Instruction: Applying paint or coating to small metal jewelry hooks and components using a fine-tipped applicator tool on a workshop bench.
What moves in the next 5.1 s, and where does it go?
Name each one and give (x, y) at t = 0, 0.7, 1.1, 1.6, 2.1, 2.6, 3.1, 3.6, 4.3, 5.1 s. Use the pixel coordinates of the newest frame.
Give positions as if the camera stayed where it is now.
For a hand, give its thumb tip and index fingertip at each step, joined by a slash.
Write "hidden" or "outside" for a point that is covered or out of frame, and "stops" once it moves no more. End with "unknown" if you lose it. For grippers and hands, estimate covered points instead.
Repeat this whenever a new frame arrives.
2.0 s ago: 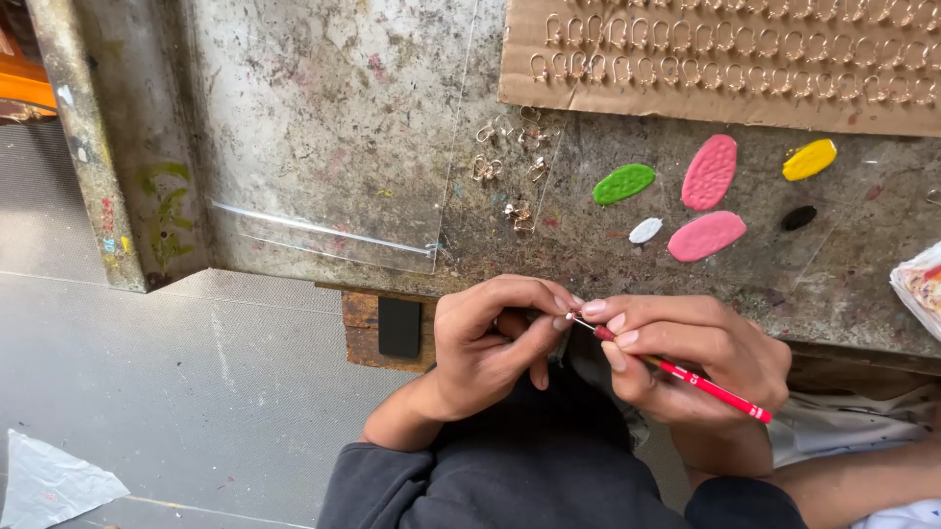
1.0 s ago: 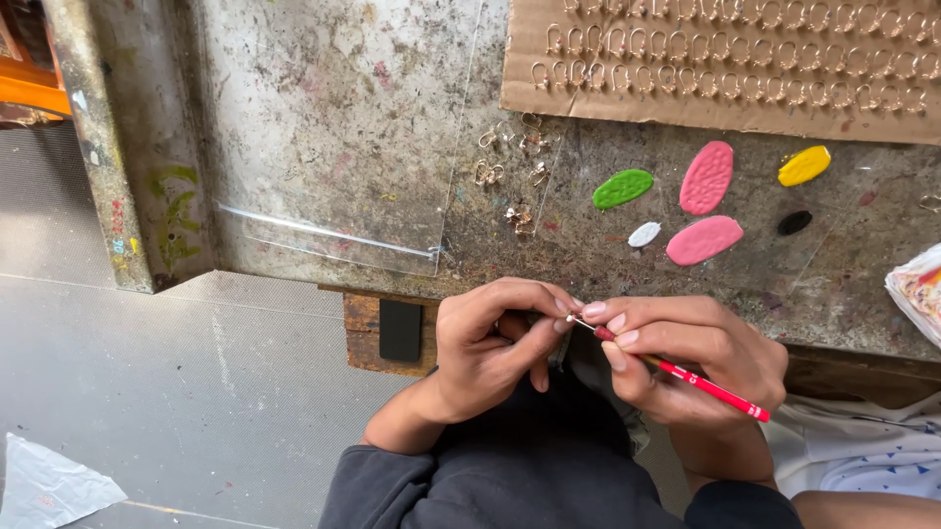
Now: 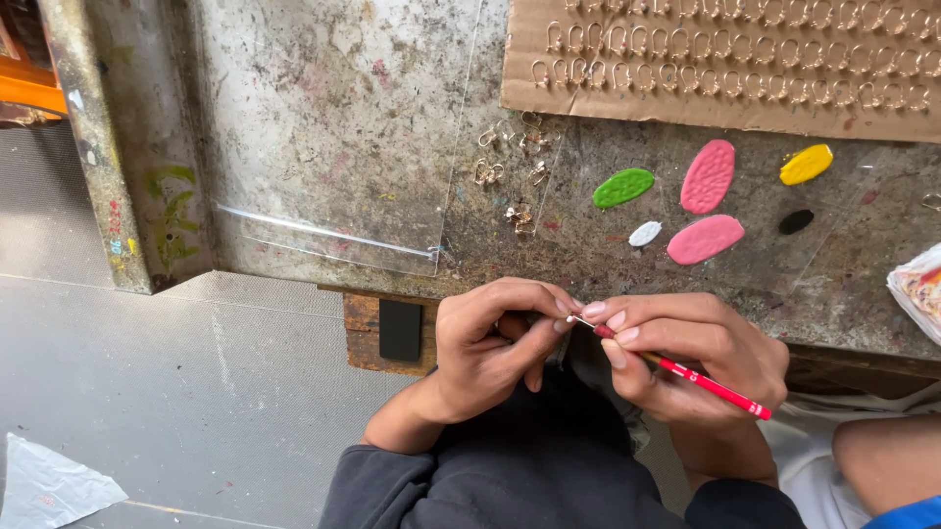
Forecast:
red fine-tipped applicator tool: (675, 369) (677, 369) (676, 371) (675, 372) (675, 372) (675, 373) (691, 370) (639, 362) (757, 429) outside
small gold earring hook: (570, 319) (570, 318) (568, 318) (569, 317) (568, 319) (570, 321) (570, 324) (577, 346) (581, 372) (583, 353)
left hand: (564, 318)/(559, 318) (564, 318)/(558, 318) (563, 318)/(558, 315) (565, 320)/(557, 315) (564, 322)/(556, 317) (563, 323)/(555, 318) (566, 326)/(560, 323) (572, 349)/(568, 341) (576, 372)/(575, 357) (575, 339)/(569, 345)
right hand: (606, 330)/(622, 338) (610, 326)/(624, 337) (606, 331)/(622, 340) (608, 333)/(621, 342) (609, 334)/(623, 345) (610, 336)/(623, 344) (644, 339)/(637, 326) (590, 321)/(587, 329) (770, 450)/(720, 380) outside

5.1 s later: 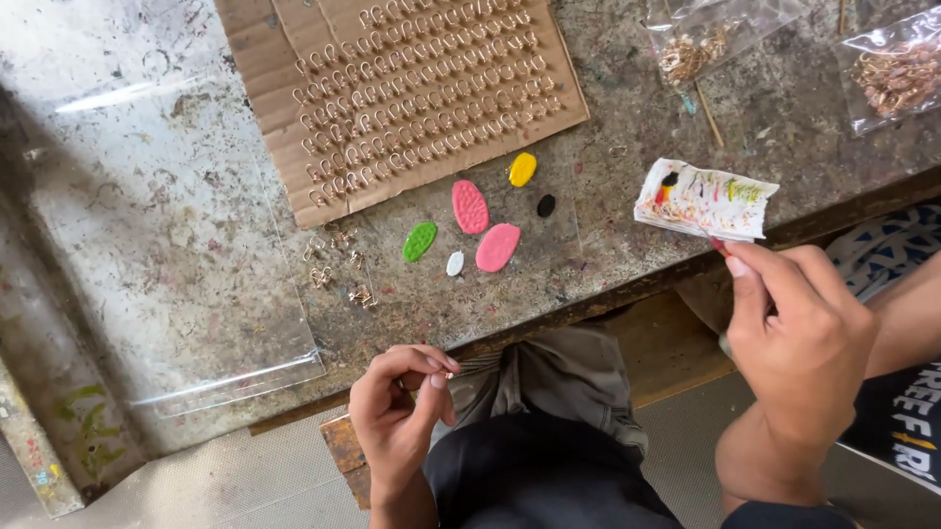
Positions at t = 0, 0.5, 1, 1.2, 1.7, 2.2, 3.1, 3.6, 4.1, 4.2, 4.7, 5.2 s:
red fine-tipped applicator tool: (754, 288) (650, 288) (621, 215) (614, 211) (608, 211) (645, 231) (518, 358) (517, 359) (513, 359) stops
small gold earring hook: (448, 375) (445, 378) (443, 363) (439, 352) (443, 349) stops
left hand: (438, 367)/(433, 373) (432, 368)/(431, 377) (432, 356)/(433, 364) (430, 347)/(432, 348) (432, 344)/(435, 346) (428, 342)/(432, 348) (437, 348)/(439, 348) stops
right hand: (746, 255)/(731, 246) (617, 275)/(637, 270) (575, 209)/(586, 206) (569, 202)/(578, 205) (561, 203)/(571, 207) (596, 217)/(609, 217) (471, 357)/(475, 356) (471, 357)/(474, 353) (467, 356)/(475, 354) (467, 356)/(475, 354) (470, 363)/(477, 360) (470, 366)/(476, 358)

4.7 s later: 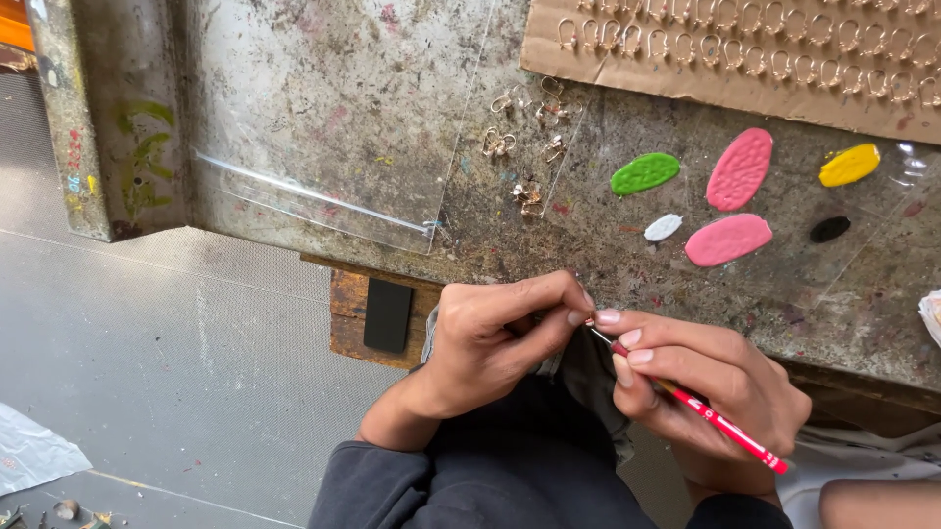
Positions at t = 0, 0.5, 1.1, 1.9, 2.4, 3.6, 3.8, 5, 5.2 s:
red fine-tipped applicator tool: (690, 400) (682, 399) (681, 399) (688, 399) (686, 399) (706, 413) (743, 439) (892, 402) outside
left hand: (577, 311)/(581, 309) (574, 310)/(580, 313) (572, 311)/(579, 310) (574, 312)/(579, 307) (574, 312)/(578, 309) (575, 308)/(583, 315) (582, 308)/(583, 326) (571, 317)/(564, 324) (571, 310)/(568, 317)
right hand: (621, 358)/(634, 362) (616, 359)/(632, 358) (614, 362)/(630, 359) (621, 366)/(637, 360) (620, 361)/(636, 360) (643, 376)/(670, 374) (677, 394)/(702, 398) (867, 333)/(899, 351) (892, 265)/(933, 273)

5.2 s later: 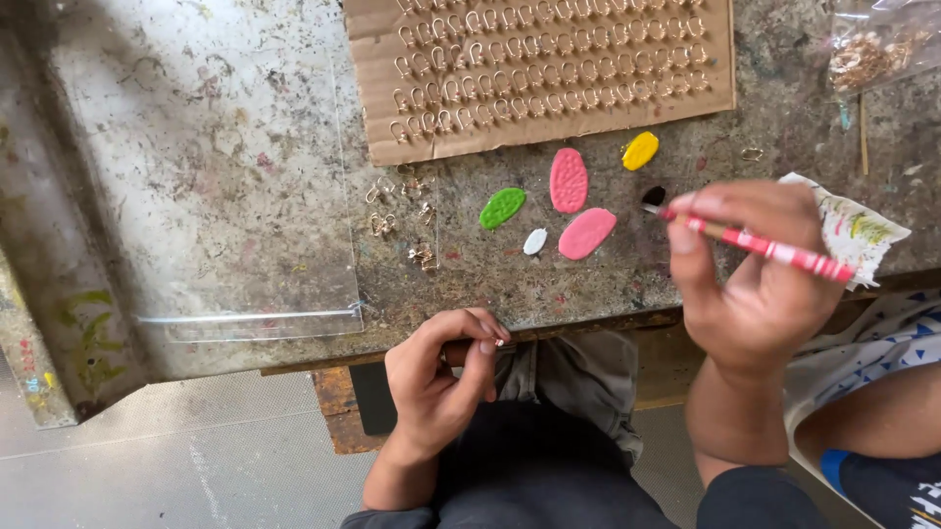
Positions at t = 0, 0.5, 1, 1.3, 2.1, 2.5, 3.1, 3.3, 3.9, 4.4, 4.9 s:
red fine-tipped applicator tool: (747, 241) (732, 184) (739, 186) (753, 217) (580, 370) (575, 372) (575, 373) (575, 374) (586, 369) (727, 200) (733, 210)
left hand: (485, 334)/(485, 341) (481, 329)/(484, 336) (481, 328)/(481, 332) stops
right hand: (685, 214)/(707, 212) (664, 164)/(680, 168) (669, 159)/(688, 169) (682, 192)/(708, 191) (526, 350)/(537, 352) (525, 359)/(535, 352) (525, 358)/(535, 352) (526, 359)/(538, 354) (533, 355)/(549, 349) (671, 167)/(688, 180) (676, 178)/(699, 184)

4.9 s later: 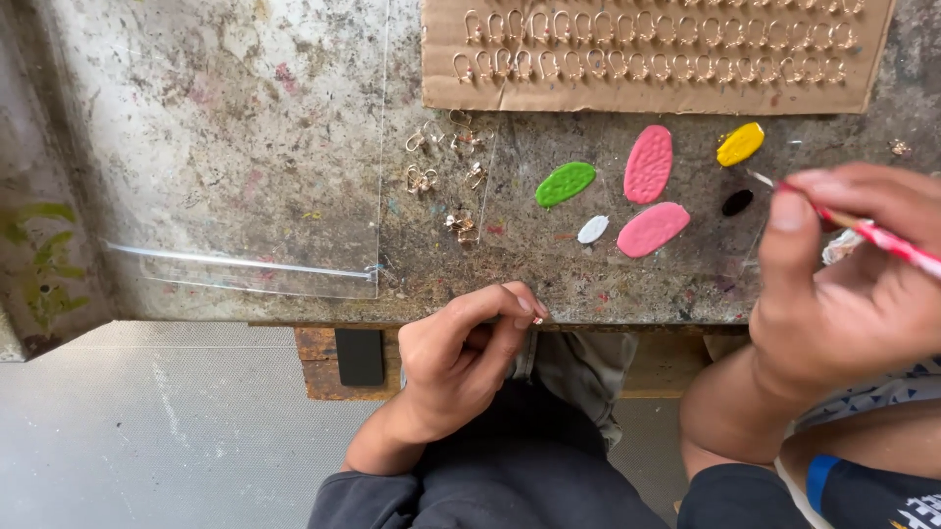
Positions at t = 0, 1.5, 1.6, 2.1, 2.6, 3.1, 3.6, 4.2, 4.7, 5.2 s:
red fine-tipped applicator tool: (862, 229) (630, 378) (630, 378) (629, 376) (628, 377) (626, 379) (628, 378) (627, 381) (628, 385) (658, 394)
right hand: (797, 179)/(823, 191) (568, 352)/(584, 349) (569, 354)/(586, 350) (569, 350)/(585, 350) (567, 349)/(584, 350) (565, 350)/(582, 349) (566, 353)/(586, 350) (566, 359)/(586, 351) (569, 364)/(582, 357) (608, 358)/(638, 366)

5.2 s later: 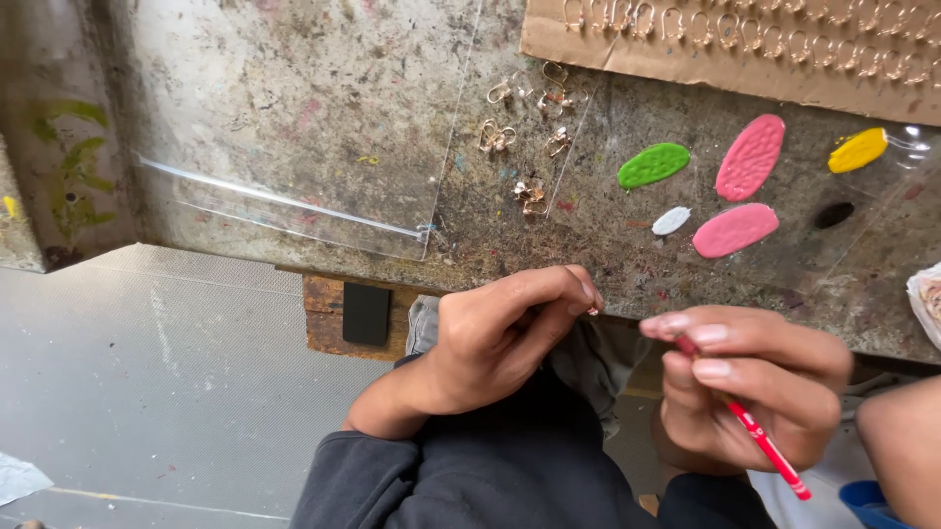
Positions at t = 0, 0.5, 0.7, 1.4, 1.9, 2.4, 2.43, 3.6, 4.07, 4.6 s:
red fine-tipped applicator tool: (731, 403) outside outside outside (743, 364) (725, 358) (725, 358) (718, 362) (758, 379) outside
right hand: (678, 357)/(710, 370) (936, 191)/(938, 206) outside outside (651, 314)/(672, 333) (646, 306)/(655, 324) (646, 306)/(654, 325) (637, 311)/(650, 327) (692, 337)/(713, 343) outside

